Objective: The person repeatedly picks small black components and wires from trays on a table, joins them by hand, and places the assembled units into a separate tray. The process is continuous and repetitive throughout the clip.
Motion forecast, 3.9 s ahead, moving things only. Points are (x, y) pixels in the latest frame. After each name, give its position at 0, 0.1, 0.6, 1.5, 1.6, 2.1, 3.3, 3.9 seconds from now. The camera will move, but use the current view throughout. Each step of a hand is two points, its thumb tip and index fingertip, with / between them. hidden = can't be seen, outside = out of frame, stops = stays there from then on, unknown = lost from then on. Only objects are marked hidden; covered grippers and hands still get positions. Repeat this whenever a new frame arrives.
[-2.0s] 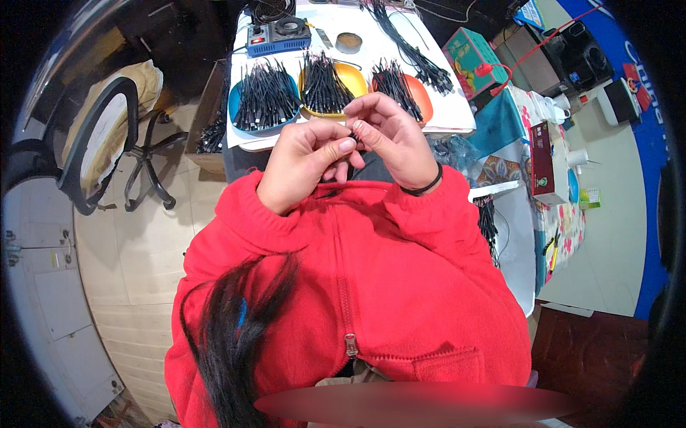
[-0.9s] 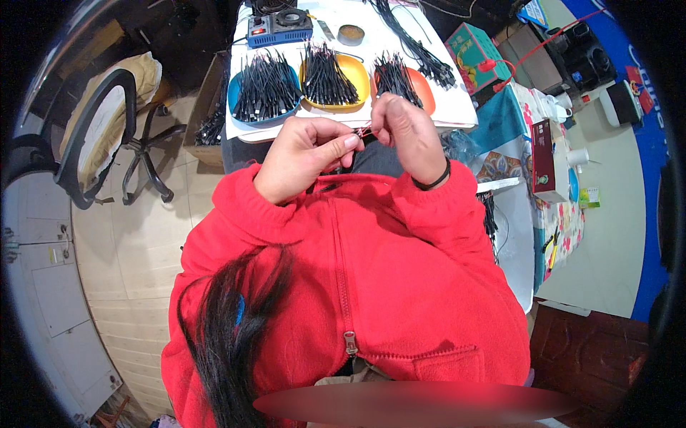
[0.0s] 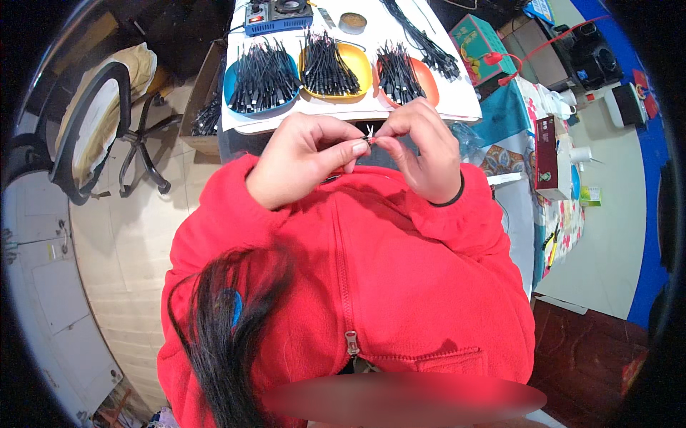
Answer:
black multi-lead cable bundle: (367, 138) (375, 134) (374, 138) (374, 157) (374, 157) (375, 158) (370, 160) (367, 139)
left hand: (359, 146)/(359, 148) (364, 146)/(364, 139) (367, 149)/(367, 143) (366, 162)/(373, 159) (366, 161)/(373, 164) (364, 156)/(373, 151) (363, 160)/(373, 159) (359, 143)/(369, 137)
right hand: (378, 143)/(387, 134) (384, 140)/(384, 137) (385, 143)/(396, 130) (394, 160)/(395, 145) (390, 165)/(389, 147) (402, 145)/(409, 139) (395, 162)/(392, 146) (379, 140)/(382, 129)

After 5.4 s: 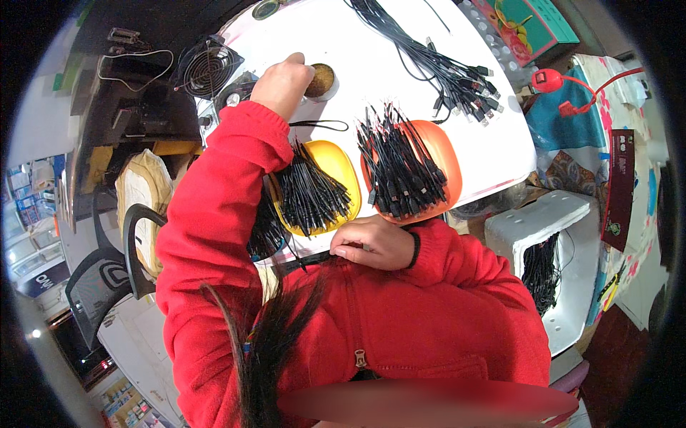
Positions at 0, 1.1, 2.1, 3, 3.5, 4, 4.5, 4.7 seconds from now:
black multi-lead cable bundle: (296, 255) (285, 262) (346, 276) (598, 271) hidden hidden hidden hidden
black multi-lead cable bundle: hidden hidden hidden hidden hidden (208, 224) (266, 244) (288, 292)
left hand: (299, 80)/(305, 75) (221, 105)/(220, 100) (218, 137)/(214, 127) (236, 222)/(235, 211) (247, 179)/(239, 181) (207, 225)/(207, 219) (258, 241)/(268, 233) (260, 267)/(267, 259)
right hand: (340, 253)/(337, 249) (343, 247)/(342, 245) (345, 261)/(341, 254) (580, 286)/(574, 291) (519, 232)/(526, 231) (326, 149)/(337, 144) (307, 183)/(320, 176) (304, 270)/(312, 262)

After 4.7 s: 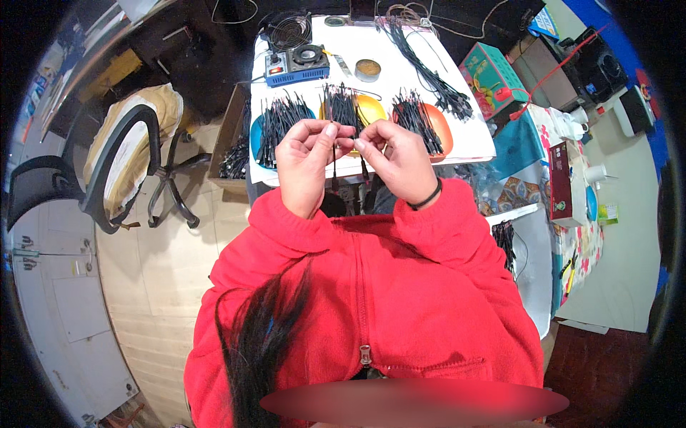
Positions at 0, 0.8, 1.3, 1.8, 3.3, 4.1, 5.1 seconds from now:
black multi-lead cable bundle: (334, 166) (370, 167) (361, 220) (359, 215) (367, 172) (371, 201) (368, 176)
left hand: (329, 125)/(335, 124) (366, 163)/(371, 158) (370, 177)/(377, 178) (364, 174)/(369, 174) (366, 142)/(374, 137) (374, 168)/(382, 160) (367, 166)/(373, 170)
right hand: (360, 144)/(365, 142) (383, 165)/(386, 162) (389, 173)/(386, 163) (382, 169)/(379, 162) (408, 136)/(413, 136) (390, 166)/(390, 163) (432, 90)/(431, 88)

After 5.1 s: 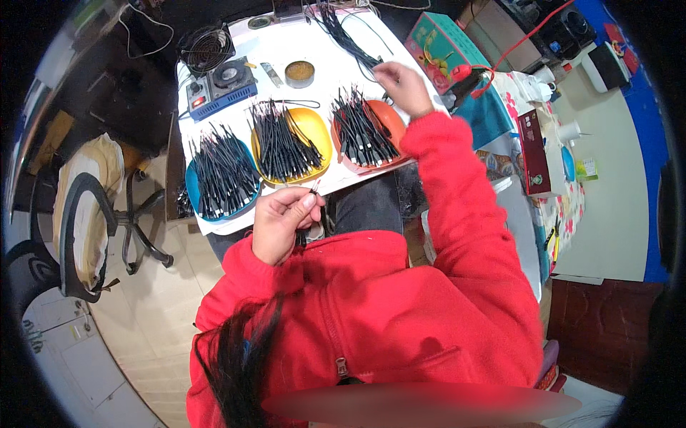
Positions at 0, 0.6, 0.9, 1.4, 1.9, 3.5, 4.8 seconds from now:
black multi-lead cable bundle: (316, 209) (324, 201) (292, 113) (294, 204) (321, 222) (321, 238) (333, 251)
left hand: (313, 198)/(321, 200) (322, 164)/(336, 164) (286, 92)/(305, 92) (288, 212)/(304, 212) (300, 224)/(306, 210) (316, 240)/(333, 234) (329, 253)/(345, 254)
right hand: (377, 82)/(376, 78) (400, 71)/(402, 72) (342, 231)/(346, 226) (363, 184)/(349, 157) (352, 234)/(369, 231) (345, 244)/(338, 232) (352, 247)/(344, 238)

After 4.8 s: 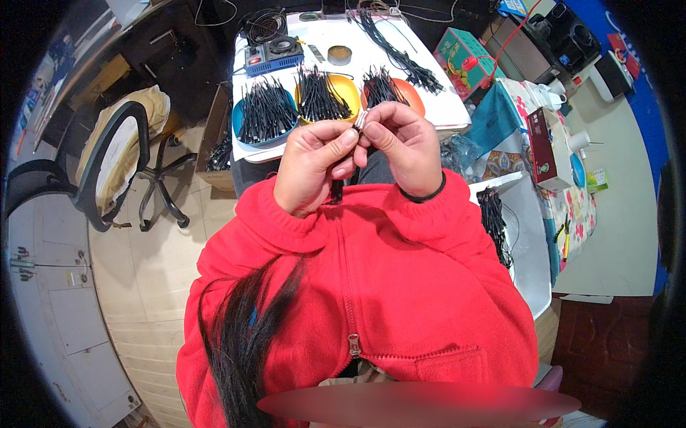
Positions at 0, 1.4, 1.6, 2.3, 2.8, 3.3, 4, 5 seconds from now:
black multi-lead cable bundle: (355, 131) (359, 138) (363, 145) (366, 157) (374, 153) (369, 156) (366, 167) (364, 168)
left hand: (351, 131)/(365, 137) (354, 145)/(364, 142) (361, 150)/(368, 150) (359, 161)/(366, 165) (355, 173)/(365, 155) (361, 166)/(364, 158) (359, 170)/(367, 169) (359, 171)/(364, 163)
right hand: (371, 126)/(365, 122) (384, 112)/(374, 125) (369, 135)/(375, 147) (381, 163)/(380, 143) (382, 155)/(378, 160) (381, 158)/(385, 147) (378, 166)/(382, 160) (377, 162)/(373, 167)

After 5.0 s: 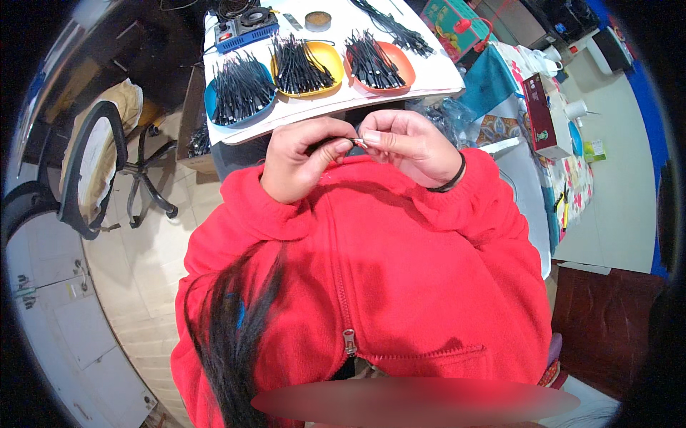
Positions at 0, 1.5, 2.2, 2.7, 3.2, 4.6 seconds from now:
black multi-lead cable bundle: (352, 142) (336, 103) (271, 116) (269, 126) (277, 116) (251, 128)
left hand: (346, 146)/(352, 136) (330, 106)/(338, 99) (312, 12)/(313, 11) (301, 26)/(306, 26) (299, 15)/(302, 11) (241, 21)/(242, 17)
right hand: (367, 136)/(361, 140) (354, 97)/(351, 95) (325, 156)/(325, 161) (326, 158)/(328, 164) (325, 156)/(325, 162) (326, 155)/(325, 156)

